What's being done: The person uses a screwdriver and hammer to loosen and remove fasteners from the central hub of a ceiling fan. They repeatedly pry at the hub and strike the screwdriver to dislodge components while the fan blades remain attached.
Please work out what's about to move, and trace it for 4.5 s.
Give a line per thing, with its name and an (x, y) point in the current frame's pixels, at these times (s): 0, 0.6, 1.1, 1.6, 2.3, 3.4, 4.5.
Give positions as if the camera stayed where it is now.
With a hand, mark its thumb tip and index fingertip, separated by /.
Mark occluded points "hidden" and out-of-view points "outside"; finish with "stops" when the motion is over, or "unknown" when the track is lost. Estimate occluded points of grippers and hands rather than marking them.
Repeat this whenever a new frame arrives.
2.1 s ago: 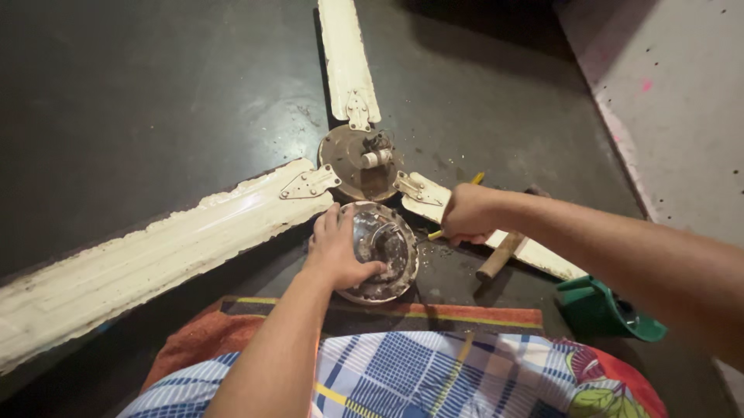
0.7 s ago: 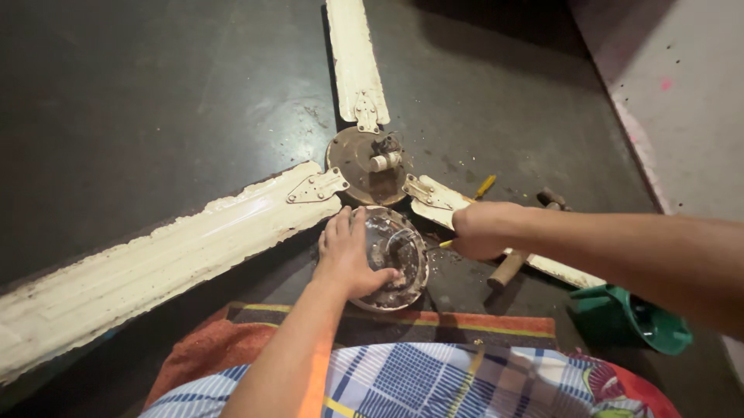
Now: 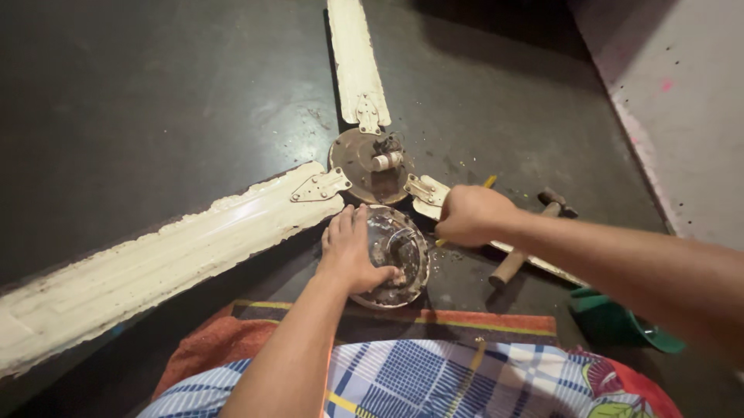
blue-handled screwdriver with yellow shaft: (445, 240) (458, 244) (454, 237) (459, 240) (462, 242) (458, 241) (437, 244)
left hand: (397, 274)/(358, 204) (395, 276)/(358, 206) (397, 276)/(359, 205) (397, 274)/(360, 202) (397, 276)/(359, 203) (409, 237)/(361, 226) (405, 233)/(353, 230)
right hand: (448, 233)/(452, 236) (479, 243)/(484, 231) (453, 228)/(464, 239) (473, 240)/(486, 234) (463, 235)/(476, 256) (464, 237)/(475, 238) (450, 247)/(446, 243)

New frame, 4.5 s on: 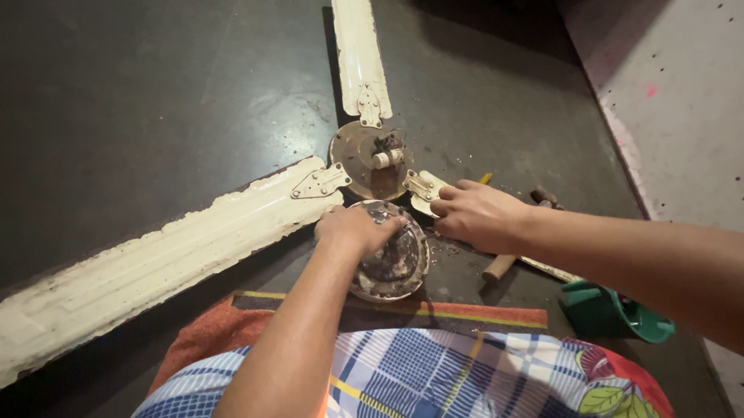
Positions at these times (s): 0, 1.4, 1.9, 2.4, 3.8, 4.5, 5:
blue-handled screwdriver with yellow shaft: (439, 233) hidden (483, 218) (436, 231) (467, 222) (486, 248) (483, 247)
left hand: (407, 222)/(354, 220) (404, 222)/(359, 214) (404, 221)/(361, 216) (401, 224)/(352, 232) (399, 223)/(352, 236) (393, 221)/(349, 234) (393, 225)/(350, 230)
right hand: (452, 236)/(449, 232) (454, 237)/(438, 229) (489, 214)/(479, 210) (428, 240)/(433, 231) (462, 226)/(460, 234) (489, 264)/(486, 248) (488, 250)/(494, 249)

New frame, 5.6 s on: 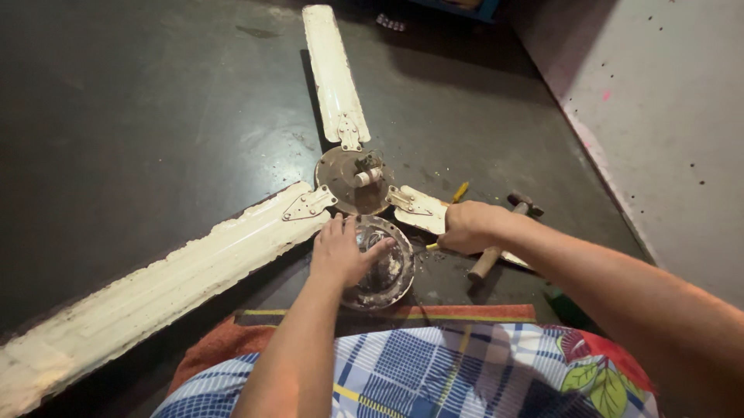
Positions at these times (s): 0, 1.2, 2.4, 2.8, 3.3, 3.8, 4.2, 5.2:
blue-handled screwdriver with yellow shaft: (438, 245) (415, 237) (418, 243) (422, 239) stops
right hand: (441, 242)/(462, 241) (436, 237)/(438, 234) (438, 240)/(442, 239) (429, 240)/(432, 236) (421, 237)/(417, 231) (433, 243)/(437, 230) (425, 238)/(430, 233) (438, 238)/(444, 234)

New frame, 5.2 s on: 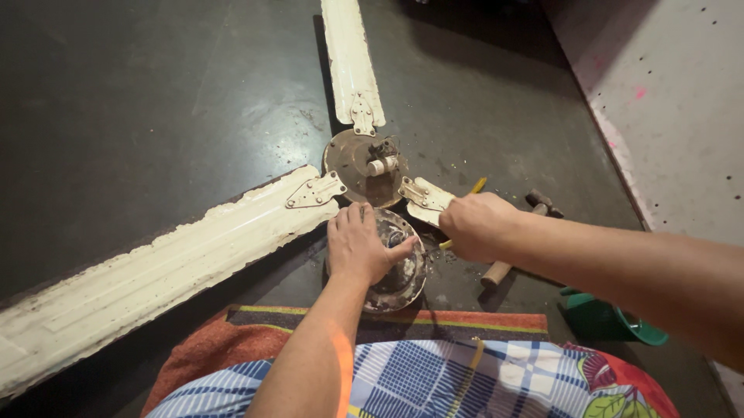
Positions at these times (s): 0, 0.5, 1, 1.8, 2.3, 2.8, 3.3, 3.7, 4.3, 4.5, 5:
blue-handled screwdriver with yellow shaft: (451, 243) (446, 245) (446, 247) (439, 255) (430, 244) (433, 245) (433, 245) (430, 249) (458, 243) (466, 242) (478, 237)
left hand: (417, 241)/(364, 202) (415, 241)/(363, 203) (413, 243)/(362, 204) (407, 240)/(361, 202) (407, 242)/(365, 205) (407, 241)/(364, 205) (408, 244)/(364, 208) (408, 243)/(364, 207) (407, 243)/(364, 208) (406, 243)/(363, 207) (404, 242)/(343, 221)
right hand: (465, 245)/(471, 241) (450, 236)/(451, 227) (462, 247)/(459, 233) (427, 260)/(430, 250) (426, 254)/(430, 246) (425, 251)/(434, 248) (431, 258)/(432, 246) (427, 261)/(428, 247) (451, 255)/(457, 244) (457, 248)/(464, 242) (472, 242)/(472, 247)

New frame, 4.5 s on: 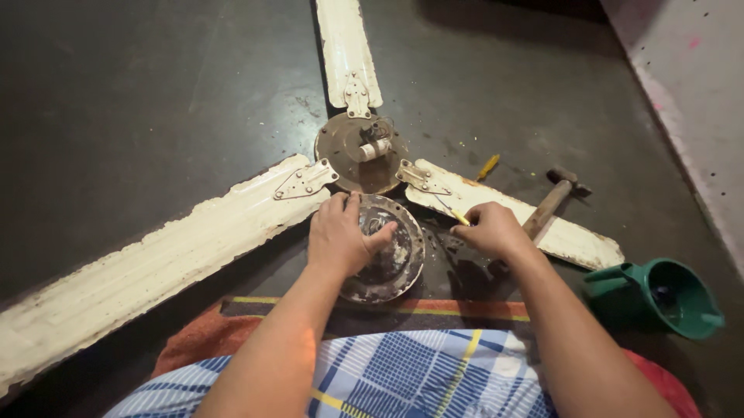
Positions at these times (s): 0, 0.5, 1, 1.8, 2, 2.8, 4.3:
blue-handled screwdriver with yellow shaft: (468, 224) (478, 219) (482, 239) (465, 243) (465, 245) (469, 264) (440, 259)
left hand: (394, 228)/(352, 193) (391, 228)/(332, 208) (381, 221)/(336, 223) (361, 229)/(326, 249) (349, 214)/(328, 245) (386, 218)/(344, 228) (384, 217)/(350, 228)
right hand: (457, 231)/(467, 224) (471, 225)/(473, 230) (476, 248)/(471, 233) (468, 252)/(464, 244) (468, 253)/(465, 246) (474, 270)/(481, 261) (448, 269)/(461, 254)

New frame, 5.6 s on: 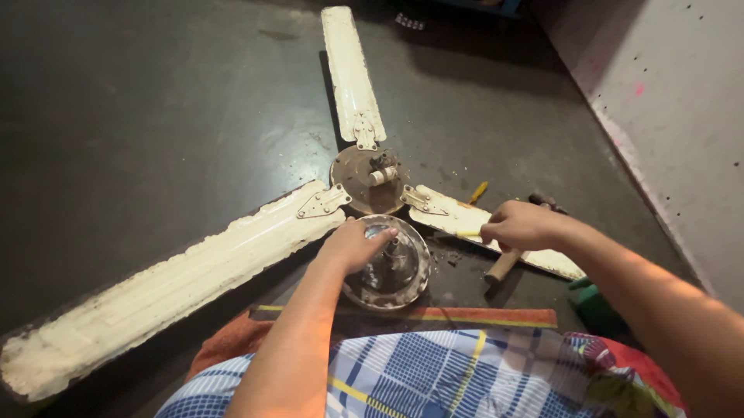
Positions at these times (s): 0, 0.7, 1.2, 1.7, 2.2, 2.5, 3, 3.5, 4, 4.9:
blue-handled screwdriver with yellow shaft: (480, 235) (449, 208) (437, 213) (425, 195) (444, 193) (431, 193) (426, 187) (423, 183) (416, 182) (392, 183)
round worn metal fan motor housing: (384, 262) (375, 258) (380, 254) (383, 255) (386, 254) (383, 255) (383, 256) (386, 257) (389, 246) (389, 246)
wooden-handled hammer: (515, 247) (515, 247) (515, 247) (515, 247) (515, 247) (515, 247) (515, 247) (515, 247) (515, 247) (523, 199)
left hand: (397, 231)/(373, 230) (329, 261)/(322, 249) (343, 227)/(354, 207) (354, 229)/(371, 207) (371, 224)/(381, 206) (372, 228)/(379, 208) (373, 229)/(379, 207) (376, 229)/(381, 208) (403, 199)/(399, 191) (396, 188)/(390, 188)
right hand: (484, 236)/(492, 247) (467, 206)/(472, 198) (458, 201)/(455, 204) (440, 189)/(443, 185) (459, 179)/(463, 181) (438, 186)/(446, 181) (426, 180)/(434, 171) (414, 180)/(423, 167) (413, 179)/(420, 165) (498, 210)/(497, 216)

